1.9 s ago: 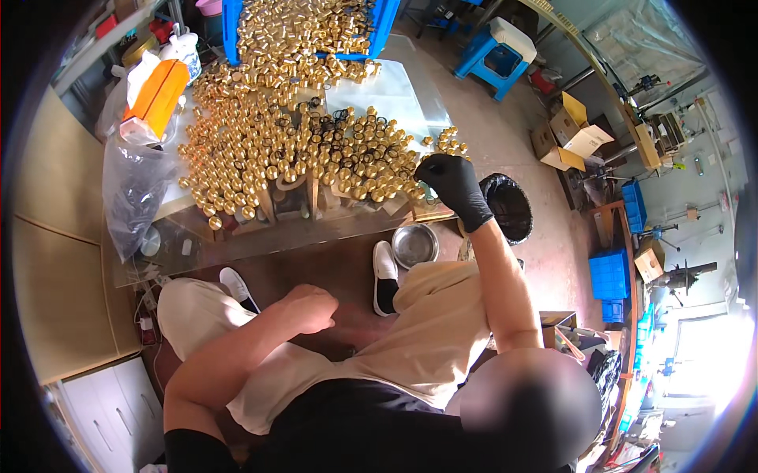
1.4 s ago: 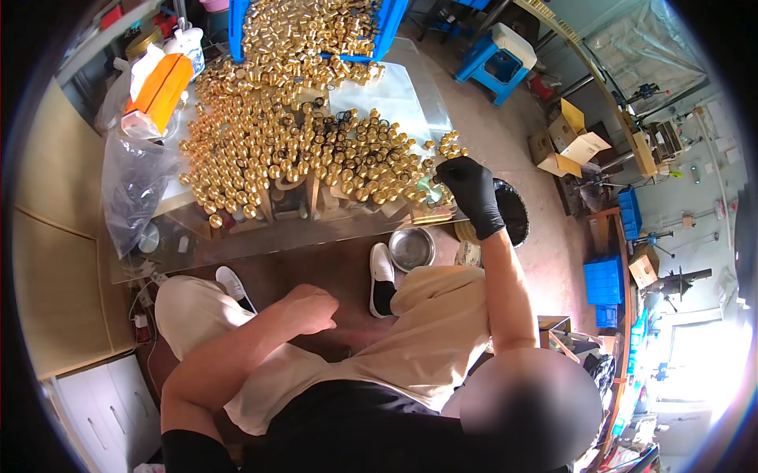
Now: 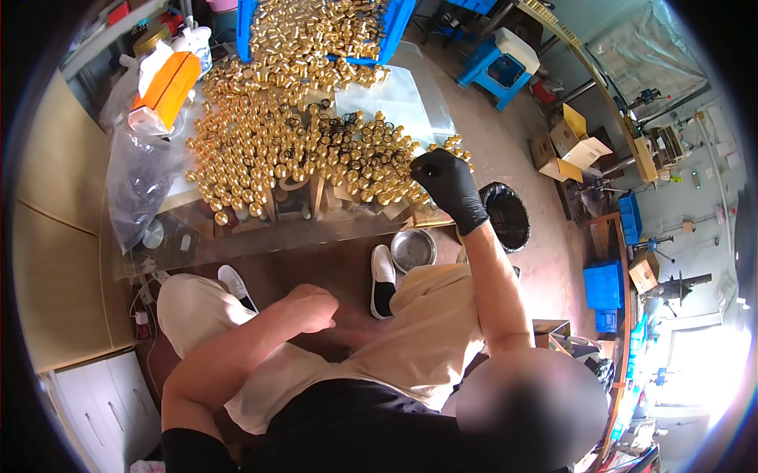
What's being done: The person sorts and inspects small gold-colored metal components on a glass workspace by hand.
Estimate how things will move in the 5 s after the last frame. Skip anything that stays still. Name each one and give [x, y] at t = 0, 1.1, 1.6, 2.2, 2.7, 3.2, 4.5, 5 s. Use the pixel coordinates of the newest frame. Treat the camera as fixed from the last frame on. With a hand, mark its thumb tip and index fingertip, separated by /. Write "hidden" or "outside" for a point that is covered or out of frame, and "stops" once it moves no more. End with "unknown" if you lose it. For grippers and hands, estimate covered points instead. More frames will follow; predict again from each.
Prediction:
right hand: [415, 172]/[417, 165] [430, 174]/[432, 172] [430, 175]/[435, 167] [416, 173]/[417, 169] [426, 171]/[427, 168] [435, 187]/[437, 178] [428, 196]/[433, 188] [433, 191]/[437, 178]

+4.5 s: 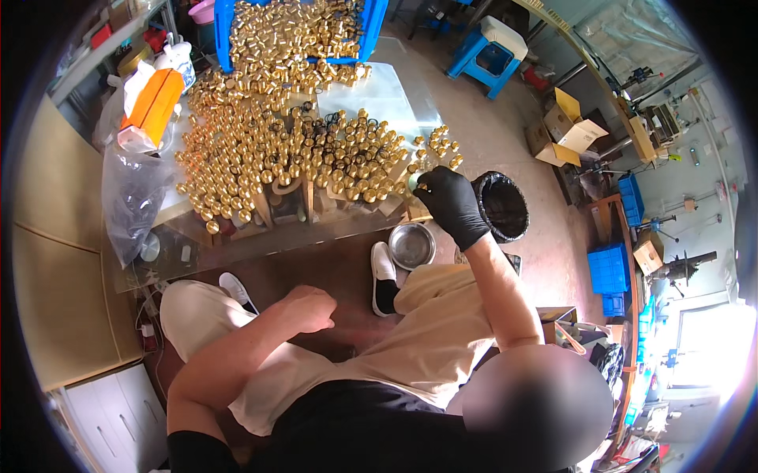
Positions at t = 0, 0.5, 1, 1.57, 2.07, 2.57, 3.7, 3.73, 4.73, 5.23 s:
small bunch of gold metal caps: [439, 149] [439, 149] [439, 149] [429, 156] [439, 178] [439, 178] [439, 178] [439, 178] [439, 178] hidden
left hand: [328, 326]/[322, 315] [327, 324]/[320, 315] [328, 325]/[318, 314] [325, 327]/[315, 315] [324, 330]/[313, 316] [324, 329]/[314, 316] [353, 188]/[329, 123] [355, 190]/[333, 124] [296, 176]/[280, 140] [296, 185]/[278, 161]
right hand: [417, 191]/[422, 182] [422, 185]/[425, 172] [480, 150]/[488, 141] [409, 146]/[420, 125] [431, 125]/[433, 121] [437, 135]/[448, 121] [399, 130]/[399, 114] [398, 128]/[397, 113] [346, 130]/[340, 127] [350, 129]/[343, 126]

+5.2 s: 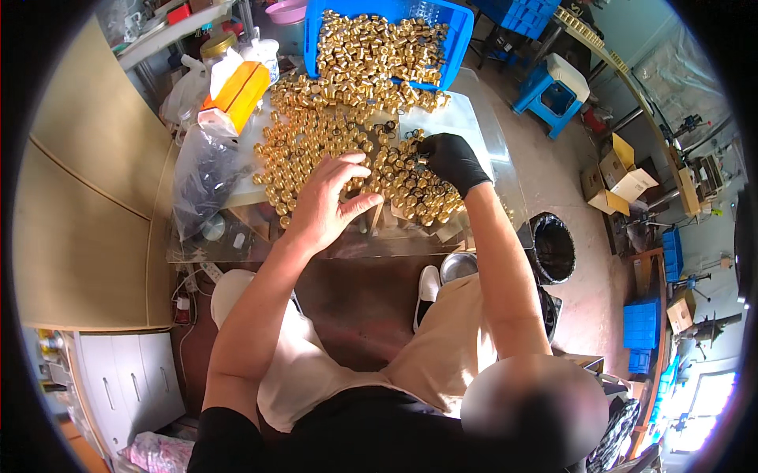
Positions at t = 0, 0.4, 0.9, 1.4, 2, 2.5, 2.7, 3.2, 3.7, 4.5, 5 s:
left hand: [378, 199]/[365, 173] [379, 197]/[361, 190] [376, 202]/[358, 193] [385, 206]/[365, 195] [385, 208]/[363, 198] [385, 210]/[364, 197] [385, 209]/[364, 199] [380, 210]/[362, 196] [393, 214]/[370, 204] [396, 215]/[377, 205] [423, 301]/[407, 278]
right hand: [427, 154]/[420, 150] [426, 152]/[424, 145] [469, 149]/[470, 149] [450, 160]/[449, 156] [412, 159]/[423, 156] [425, 161]/[428, 157] [425, 159]/[429, 158] [484, 170]/[486, 168] [483, 179]/[484, 178] [487, 183]/[489, 178] [482, 195]/[481, 195]

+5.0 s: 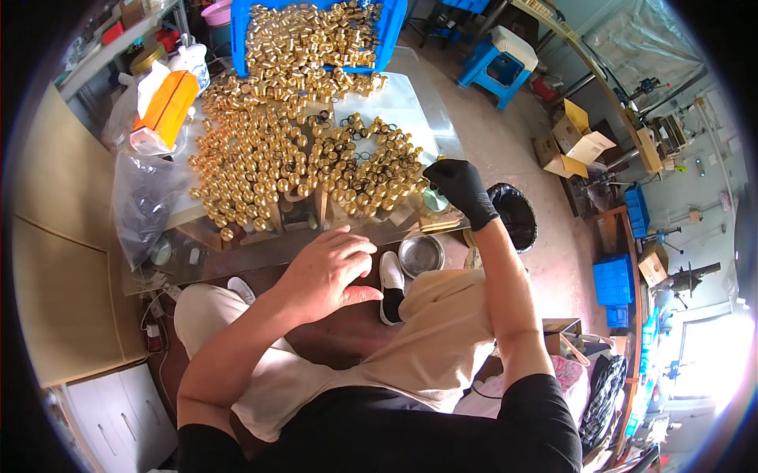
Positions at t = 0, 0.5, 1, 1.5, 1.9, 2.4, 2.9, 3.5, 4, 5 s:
right hand: [430, 175]/[429, 175] [431, 179]/[430, 174] [427, 176]/[427, 176] [440, 180]/[444, 172] [440, 186]/[443, 179] [425, 160]/[422, 152] [420, 161]/[423, 158] [423, 171]/[425, 164] [420, 160]/[419, 153] [424, 146]/[426, 146]

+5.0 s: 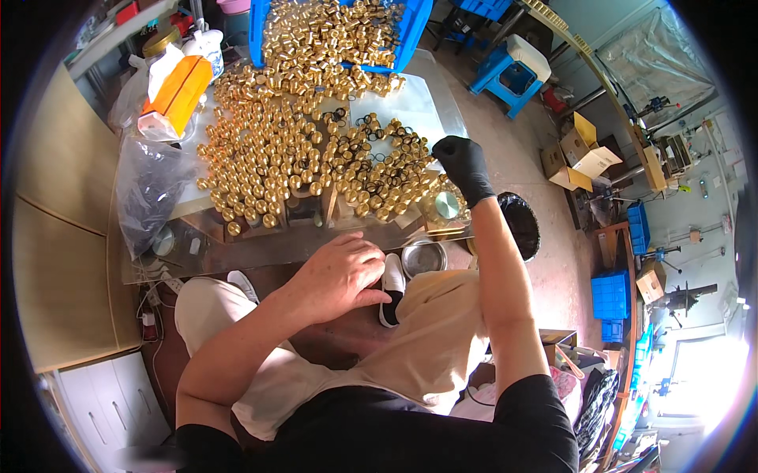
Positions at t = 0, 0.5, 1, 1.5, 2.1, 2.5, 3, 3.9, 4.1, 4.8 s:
right hand: [436, 150]/[437, 150] [437, 154]/[439, 151] [441, 160]/[448, 156] [419, 160]/[424, 159] [436, 165]/[439, 162] [432, 176]/[438, 165] [419, 163]/[420, 159] [431, 178]/[433, 172] [433, 178]/[435, 173] [417, 176]/[420, 174]

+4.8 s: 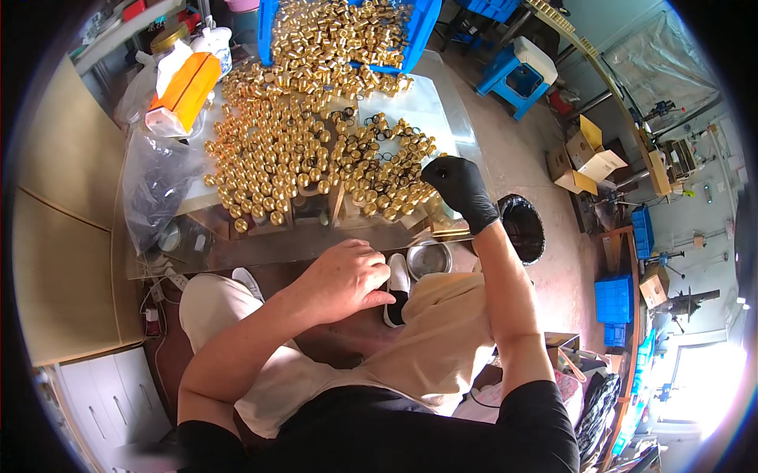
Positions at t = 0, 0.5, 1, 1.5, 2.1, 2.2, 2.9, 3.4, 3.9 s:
right hand: [424, 176]/[426, 174] [437, 175]/[440, 172] [434, 179]/[437, 174] [434, 176]/[437, 165] [448, 147]/[449, 148] [452, 147]/[453, 148] [436, 144]/[438, 141] [447, 155]/[446, 156] [446, 155]/[447, 154]

